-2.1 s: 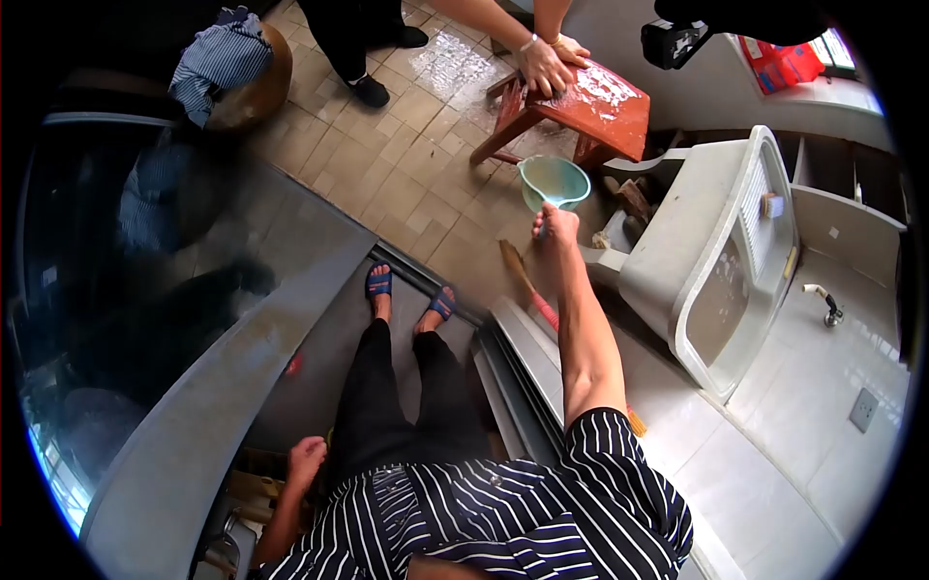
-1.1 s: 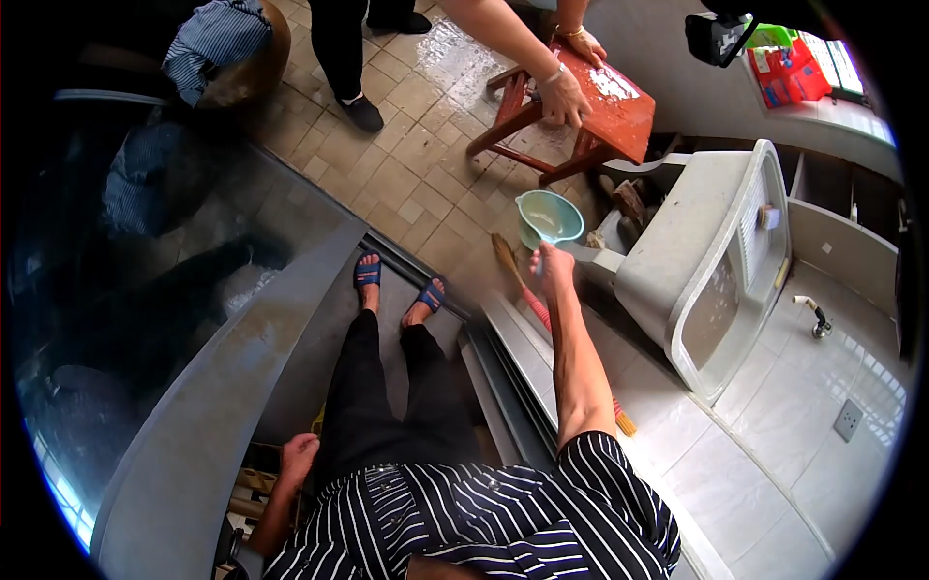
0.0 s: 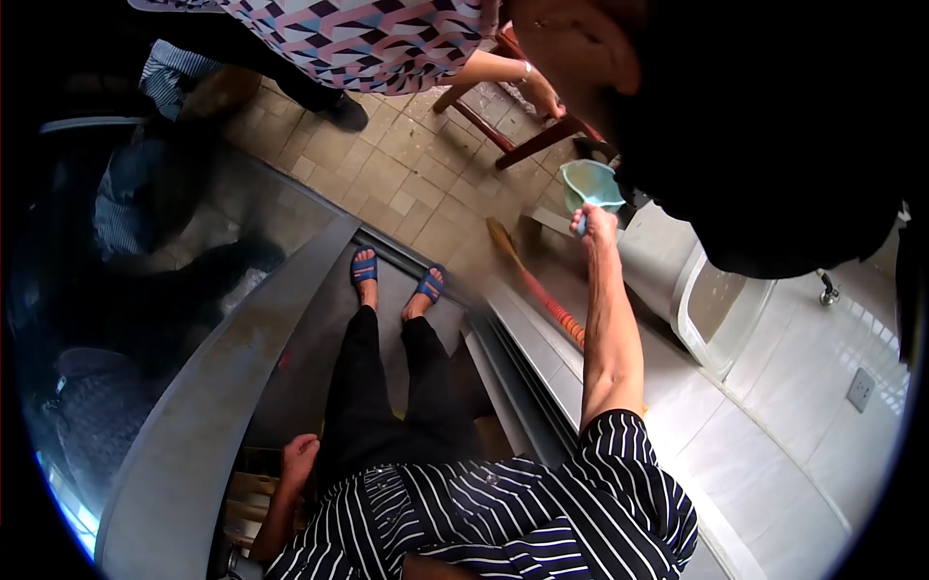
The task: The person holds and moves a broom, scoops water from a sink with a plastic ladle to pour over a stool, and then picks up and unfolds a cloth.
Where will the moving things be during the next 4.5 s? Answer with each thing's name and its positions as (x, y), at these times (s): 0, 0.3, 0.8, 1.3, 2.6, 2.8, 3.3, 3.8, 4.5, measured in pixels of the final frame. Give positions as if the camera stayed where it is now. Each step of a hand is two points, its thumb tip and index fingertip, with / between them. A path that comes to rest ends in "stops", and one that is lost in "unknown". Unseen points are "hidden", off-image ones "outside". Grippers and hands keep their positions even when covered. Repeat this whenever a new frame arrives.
light teal plastic ladle: (591, 187) (593, 201) (593, 210) (628, 218) (724, 309) (714, 301) (717, 294) (756, 299) (694, 257)
left hand: (316, 442)/(315, 437) (318, 442)/(317, 437) (309, 441)/(308, 436) (308, 436)/(306, 430) (303, 406)/(306, 403) (302, 402)/(306, 399) (293, 431)/(295, 428) (292, 439)/(292, 434) (290, 440)/(289, 433)
right hand: (581, 208)/(580, 208) (582, 220)/(581, 222) (572, 237)/(567, 240) (583, 254)/(597, 250) (702, 312)/(697, 308) (705, 303)/(705, 305) (709, 298)/(707, 306) (736, 314)/(729, 318) (665, 306)/(656, 304)

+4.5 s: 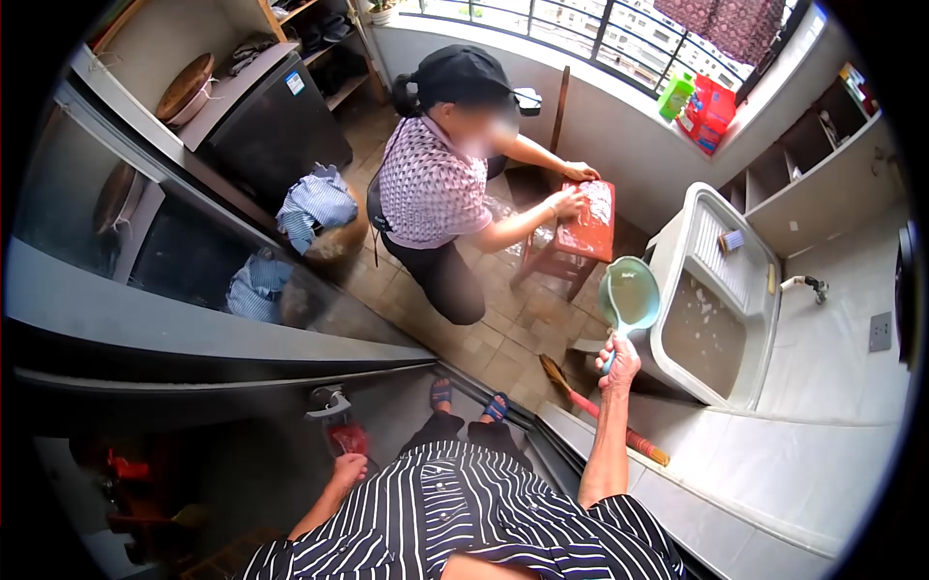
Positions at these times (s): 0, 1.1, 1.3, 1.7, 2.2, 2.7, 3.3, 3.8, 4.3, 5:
light teal plastic ladle: (629, 296) (592, 328) (594, 329) (601, 321) (605, 285) (604, 242) (597, 254) (599, 246) (596, 286) (599, 287)
left hand: (365, 459)/(365, 458) (366, 457)/(367, 455) (365, 458)/(369, 456) (368, 461)/(371, 459) (375, 469)/(375, 468) (388, 481)/(388, 481) (392, 475)/(392, 474) (391, 474)/(392, 474) (392, 470)/(392, 471) (397, 469)/(397, 469)
right hand: (620, 335)/(615, 337) (584, 355)/(582, 359) (582, 355)/(582, 358) (590, 348)/(588, 351) (595, 309)/(594, 312) (597, 258)/(597, 262) (594, 272)/(594, 277) (595, 261)/(595, 264) (592, 300)/(591, 304) (595, 303)/(594, 307)

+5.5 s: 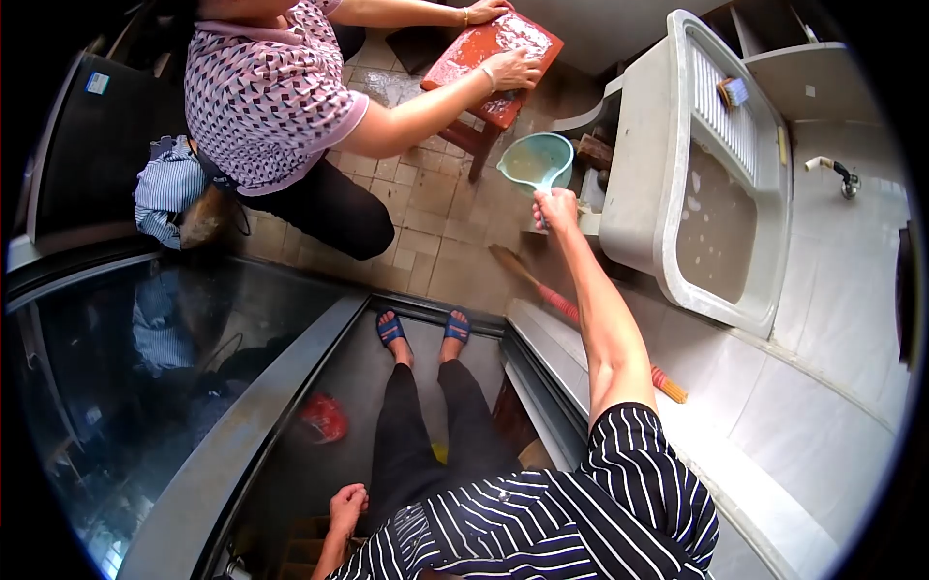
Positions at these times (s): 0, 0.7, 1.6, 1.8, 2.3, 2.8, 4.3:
light teal plastic ladle: (539, 162) (562, 179) (590, 67) (582, 58) (643, 4) (789, 181) (795, 226)
left hand: (362, 492)/(363, 487) (364, 487)/(365, 483) (367, 484)/(368, 480) (367, 484)/(367, 480) (369, 482)/(370, 479) (364, 481)/(365, 478) (348, 471)/(351, 477)
right hand: (537, 194)/(536, 201) (559, 213)/(557, 217) (589, 101)/(590, 106) (581, 94)/(584, 98) (645, 75)/(649, 58) (731, 210)/(749, 205) (728, 239)/(748, 239)

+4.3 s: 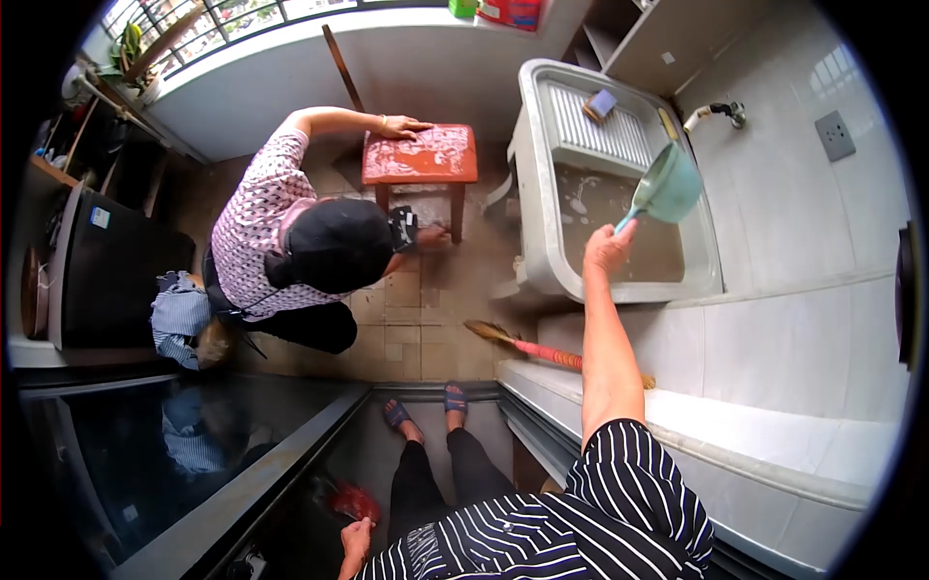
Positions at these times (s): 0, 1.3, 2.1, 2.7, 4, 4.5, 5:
light teal plastic ladle: (666, 186) (608, 221) stops
left hand: (368, 520)/(373, 526) (362, 559)/(363, 557) outside (510, 562)/(515, 557) unknown
right hand: (614, 230)/(634, 221) (438, 390)/(438, 356) (428, 466)/(430, 461) (346, 543)/(342, 538) (380, 538)/(379, 530) (339, 541)/(333, 533) (241, 569)/(216, 563)

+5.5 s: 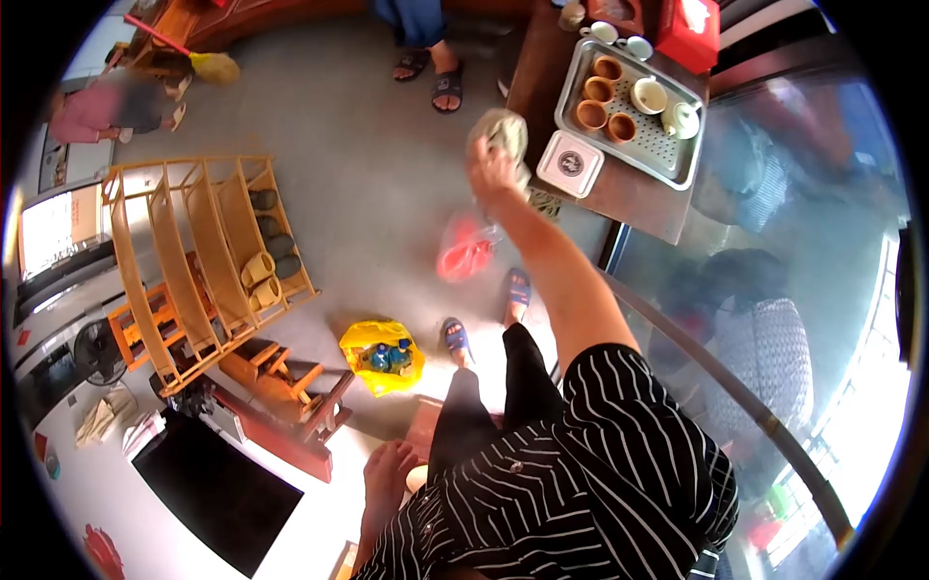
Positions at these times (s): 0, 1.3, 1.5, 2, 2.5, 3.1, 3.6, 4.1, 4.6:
beige cloth: (499, 142) (552, 489) (586, 506) (570, 537) (508, 512) (499, 516) (492, 506) (491, 513) (551, 509)
left hand: (391, 449)/(398, 445) outside/(565, 563) outside outside outside/(463, 579) (436, 567)/(444, 551) outside outside outside
right hand: (477, 174)/(475, 162) (519, 579)/(548, 577) outside/(597, 571) outside outside outside (515, 565)/(514, 568) (508, 560)/(530, 546) (558, 547)/(568, 539)

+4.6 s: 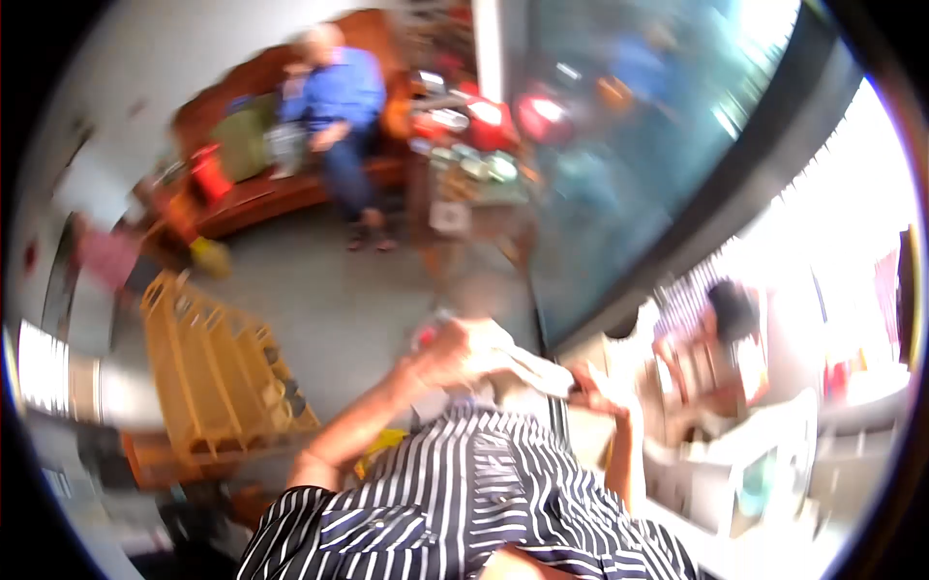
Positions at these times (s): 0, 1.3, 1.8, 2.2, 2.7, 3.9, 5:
beige cloth: (534, 373) (548, 359) (522, 356) (521, 355) (566, 365) (629, 430) (572, 407)
left hand: (507, 362)/(508, 347) (516, 303)/(515, 295) (488, 300)/(490, 287) (485, 294)/(503, 289) (520, 312)/(517, 308) (621, 379)/(629, 370) (563, 358)/(569, 355)
right hand: (567, 399)/(571, 389) (562, 430)/(573, 412) (522, 438)/(531, 420) (529, 429)/(531, 423) (609, 421)/(613, 416) (669, 488)/(680, 485) (603, 453)/(619, 452)

